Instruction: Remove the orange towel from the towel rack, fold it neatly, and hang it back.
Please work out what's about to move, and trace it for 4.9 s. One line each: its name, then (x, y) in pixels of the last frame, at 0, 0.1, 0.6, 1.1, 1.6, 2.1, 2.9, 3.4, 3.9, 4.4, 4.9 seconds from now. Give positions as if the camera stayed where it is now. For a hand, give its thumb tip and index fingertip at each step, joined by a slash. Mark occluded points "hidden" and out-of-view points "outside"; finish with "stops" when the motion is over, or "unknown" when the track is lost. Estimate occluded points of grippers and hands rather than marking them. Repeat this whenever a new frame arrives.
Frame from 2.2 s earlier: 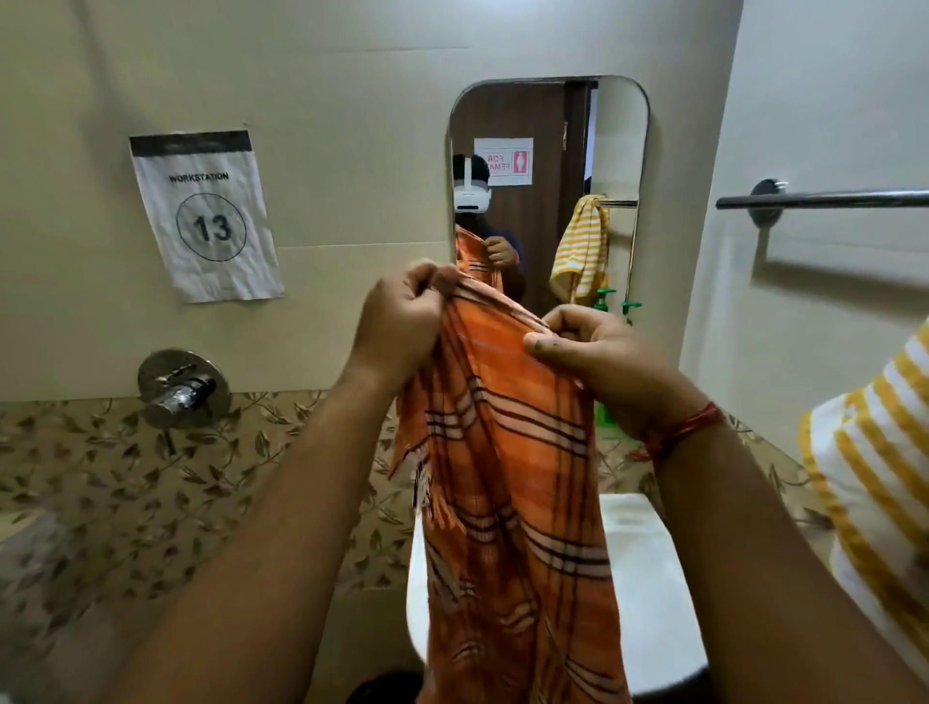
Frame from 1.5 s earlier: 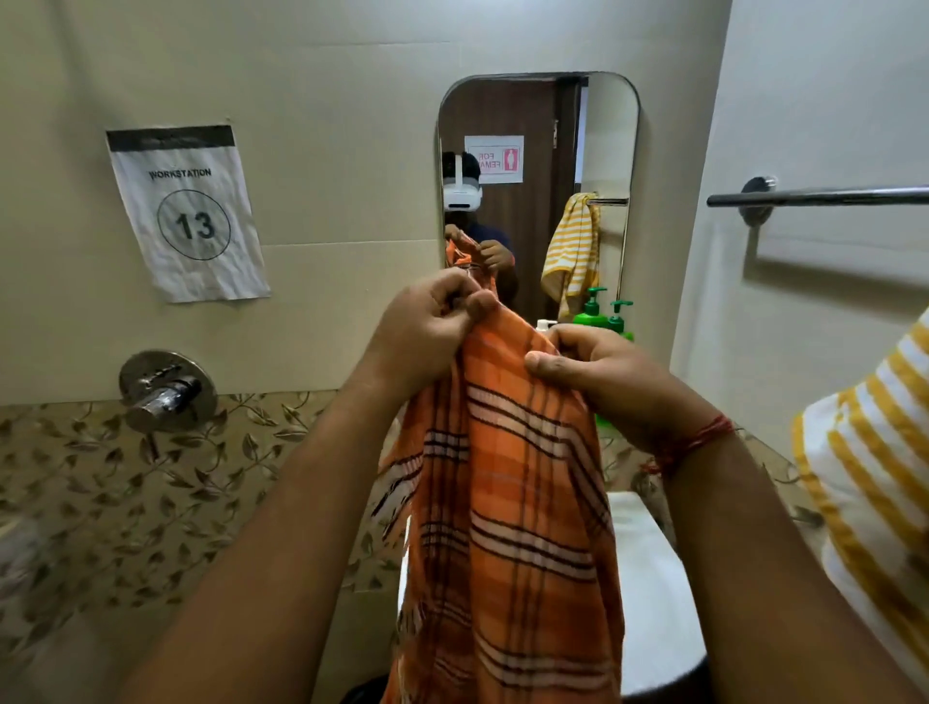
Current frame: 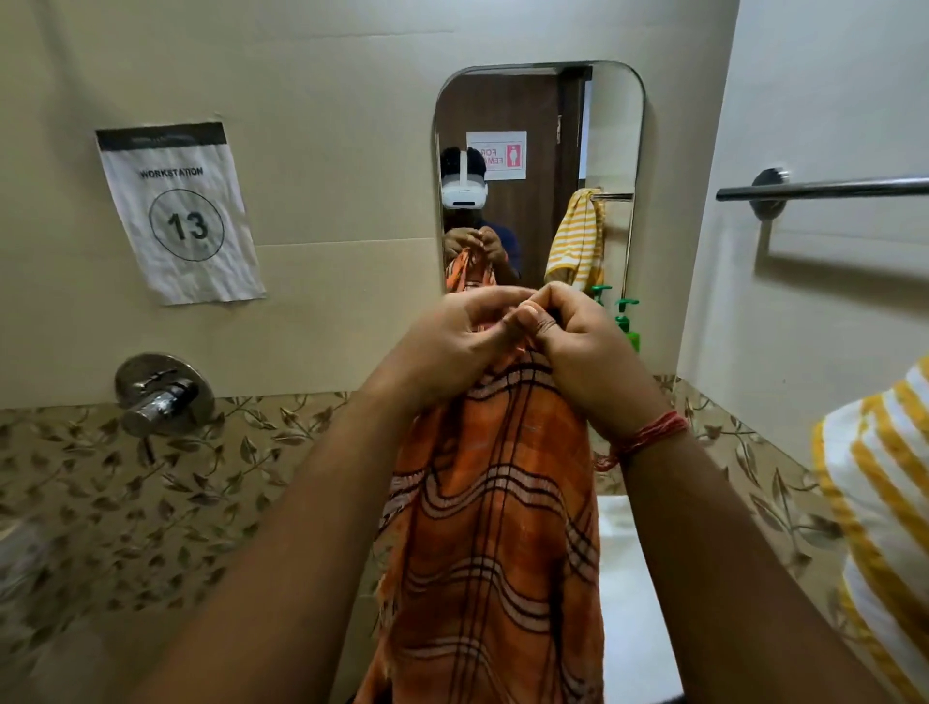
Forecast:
orange plaid towel: (496, 523) (502, 523) (523, 530) (524, 507) (522, 520) (530, 535) (513, 516) (501, 517) (481, 536) (485, 500) (538, 531)
left hand: (532, 311)/(541, 299) (537, 321)/(539, 328) (525, 321)/(527, 289) (407, 275)/(421, 289) (464, 303)/(473, 325) (540, 357)/(547, 344) (387, 281)/(399, 303) (354, 279)/(367, 305) (408, 257)/(423, 278) (494, 280)/(499, 295) (543, 322)/(548, 310)
right hand: (524, 304)/(520, 321) (528, 311)/(521, 325) (537, 335)/(543, 362) (563, 356)/(555, 381) (542, 364)/(548, 374) (530, 322)/(515, 350) (615, 401)/(596, 394) (617, 358)/(601, 362) (506, 495)/(509, 466) (560, 352)/(546, 380) (531, 347)/(540, 298)

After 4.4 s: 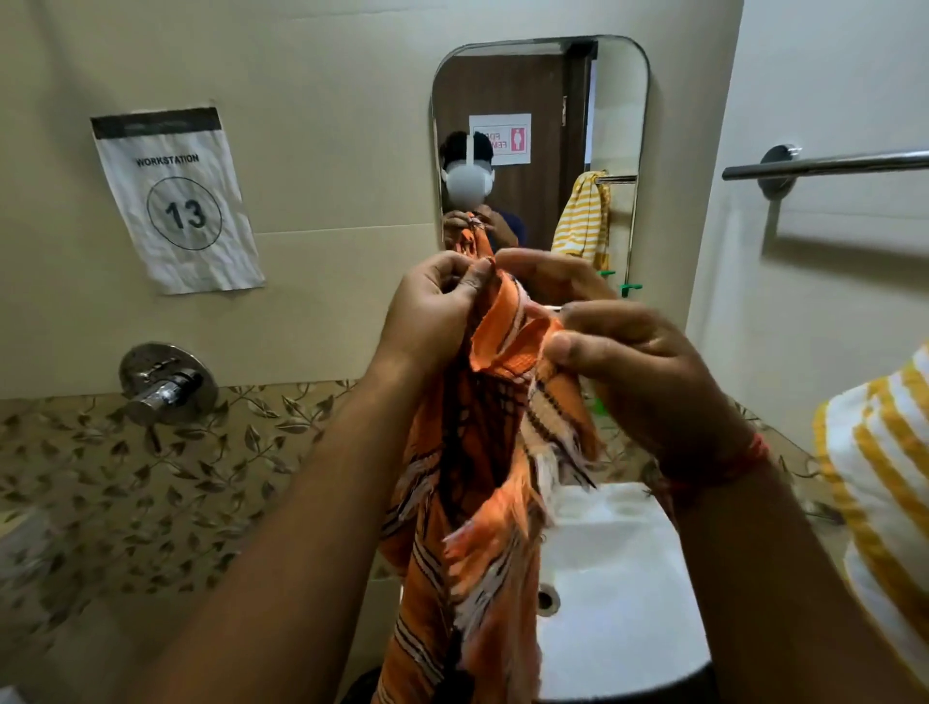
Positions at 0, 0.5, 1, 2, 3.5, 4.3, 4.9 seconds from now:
orange plaid towel: (476, 486) (530, 517) (557, 520) (549, 511) (541, 521) (486, 509) (455, 504)
left hand: (487, 263)/(493, 279) (535, 306)/(543, 294) (521, 362)/(534, 316) (507, 298)/(534, 287) (490, 297)/(515, 308) (396, 228)/(418, 241) (435, 235)/(454, 257)
right hand: (549, 334)/(534, 364) (524, 331)/(533, 280) (541, 314)/(541, 328) (523, 288)/(531, 295) (510, 316)/(530, 322) (518, 389)/(514, 409) (478, 369)/(469, 382)

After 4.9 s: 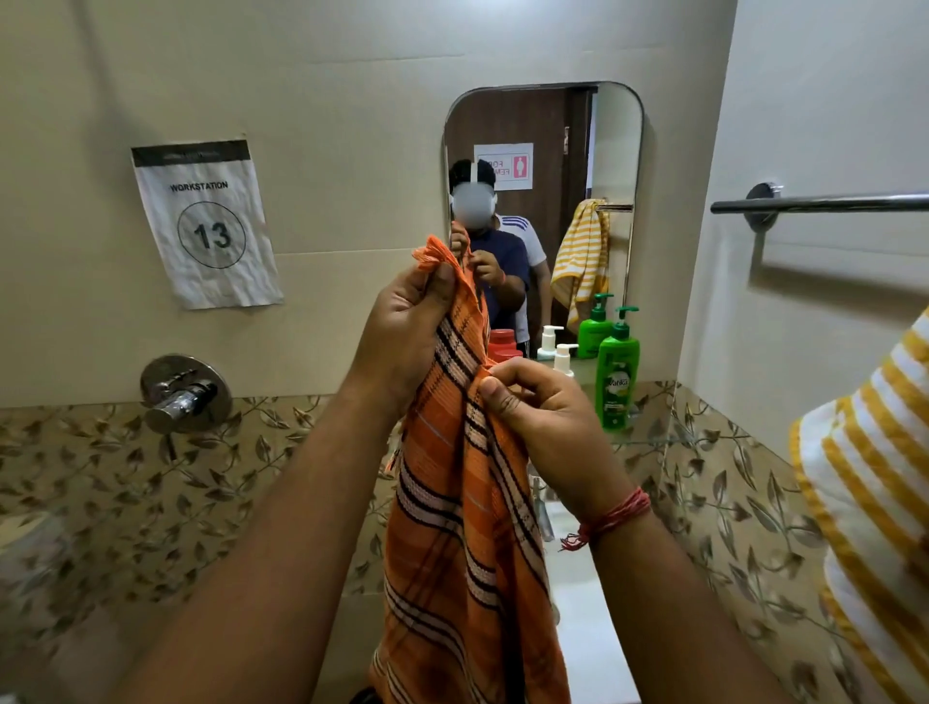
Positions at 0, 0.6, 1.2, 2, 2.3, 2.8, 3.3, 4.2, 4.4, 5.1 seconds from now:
orange plaid towel: (464, 501) (483, 487) (454, 501) (458, 487) (453, 482) (467, 481) (461, 476) (489, 484) (502, 493) (508, 513)
left hand: (450, 264)/(467, 283) (411, 247)/(431, 271) (419, 246)/(446, 263) (433, 253)/(452, 277) (419, 250)/(441, 273) (416, 247)/(434, 271) (427, 243)/(445, 263) (391, 272)/(411, 289) (413, 265)/(424, 283) (522, 365)/(523, 361)
right hand: (486, 381)/(478, 393) (532, 366)/(522, 380) (461, 408)/(453, 403) (458, 398)/(462, 421) (465, 427)/(452, 448) (490, 401)/(471, 411) (491, 396)/(479, 412) (538, 381)/(510, 396) (530, 360)/(499, 375) (530, 347)/(501, 362)

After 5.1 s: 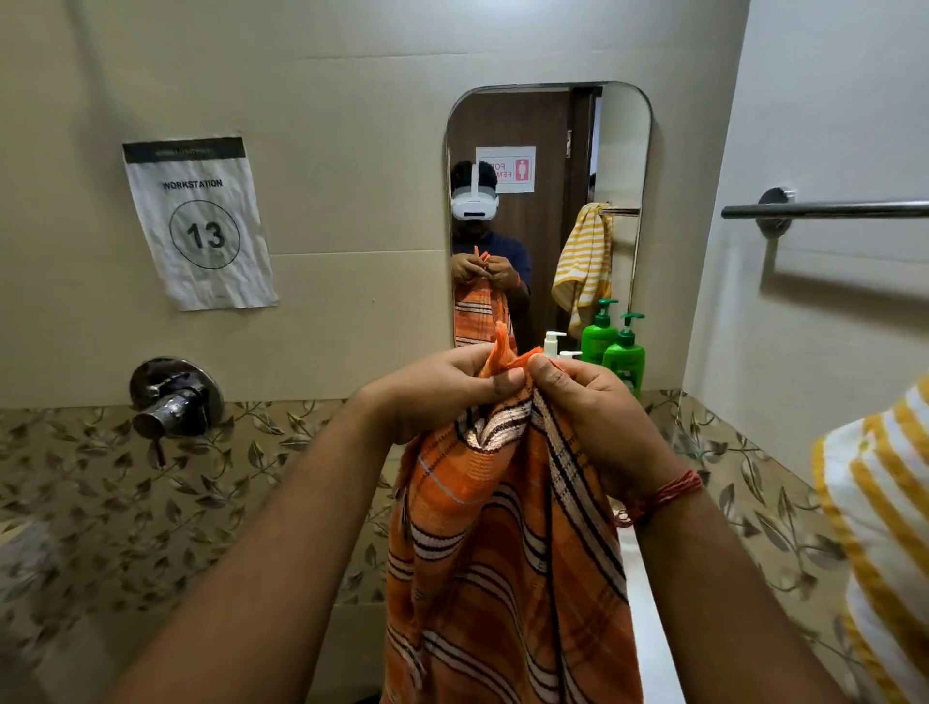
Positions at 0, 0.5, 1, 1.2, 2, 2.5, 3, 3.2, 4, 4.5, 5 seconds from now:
orange plaid towel: (511, 537) (514, 537) (496, 509) (497, 511) (536, 544) (491, 524) (524, 546) (531, 544) (535, 538) (516, 523) (569, 505)
left hand: (527, 377)/(527, 372) (517, 376)/(517, 367) (447, 300)/(454, 302) (432, 306)/(437, 307) (529, 369)/(539, 367) (483, 320)/(493, 321) (524, 358)/(541, 362) (523, 369)/(533, 374) (523, 377)/(531, 378) (460, 338)/(465, 345) (442, 285)/(461, 297)
right hand: (536, 358)/(504, 373) (530, 365)/(500, 388) (546, 413)/(520, 426) (558, 411)/(534, 430) (546, 357)/(524, 377) (530, 440)/(511, 456) (528, 370)/(504, 397) (526, 366)/(501, 393) (538, 363)/(513, 384) (587, 403)/(565, 424) (733, 302)/(663, 315)

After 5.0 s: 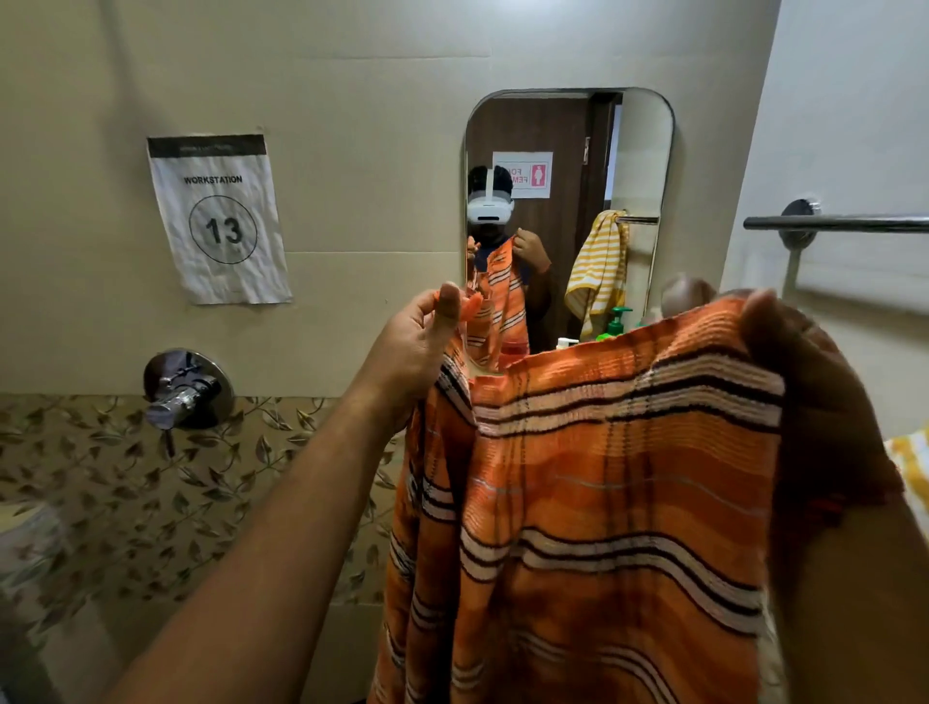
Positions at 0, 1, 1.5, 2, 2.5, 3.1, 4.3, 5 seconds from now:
orange plaid towel: (581, 515) (476, 520) (501, 548) (510, 545) (472, 532) (458, 513) (491, 534) (531, 536)
left hand: (458, 286)/(476, 299) (494, 295)/(511, 315) (509, 331)/(520, 338) (515, 329)/(524, 338) (454, 298)/(470, 309) (346, 297)/(349, 297) (518, 320)/(538, 328) (482, 326)/(497, 327)
right hand: (764, 312)/(687, 323) (526, 394)/(499, 346) (501, 370)/(507, 349) (533, 387)/(530, 385) (518, 500)/(505, 488) (588, 474)/(584, 488) (510, 362)/(523, 344) (540, 364)/(546, 363)

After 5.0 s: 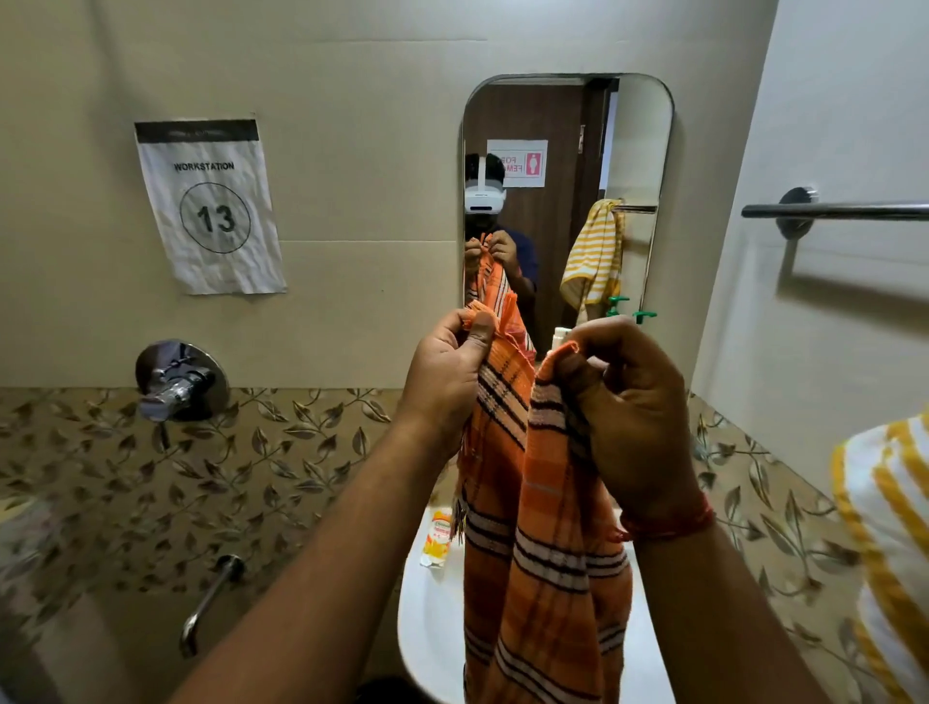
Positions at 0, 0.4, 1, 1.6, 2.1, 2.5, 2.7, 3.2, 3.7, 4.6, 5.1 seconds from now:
orange plaid towel: (537, 523) (545, 537) (515, 531) (484, 528) (508, 536) (522, 543) (542, 549) (536, 566) (528, 565) (519, 565) (536, 575)
left hand: (485, 314)/(500, 316) (518, 345)/(528, 340) (469, 327)/(479, 318) (379, 318)/(385, 299) (349, 342)/(357, 319) (342, 329)/(349, 304) (342, 333)/(350, 305) (344, 334)/(353, 316) (331, 312)/(340, 296) (357, 369)/(393, 353) (470, 328)/(498, 324)
right hand: (548, 352)/(554, 350) (523, 350)/(535, 352) (506, 390)/(515, 390) (572, 507)/(566, 512) (631, 410)/(639, 402) (703, 332)/(707, 357) (722, 308)/(722, 325) (729, 333)/(743, 317) (731, 327)/(747, 316) (716, 405)/(677, 424) (632, 424)/(591, 392)

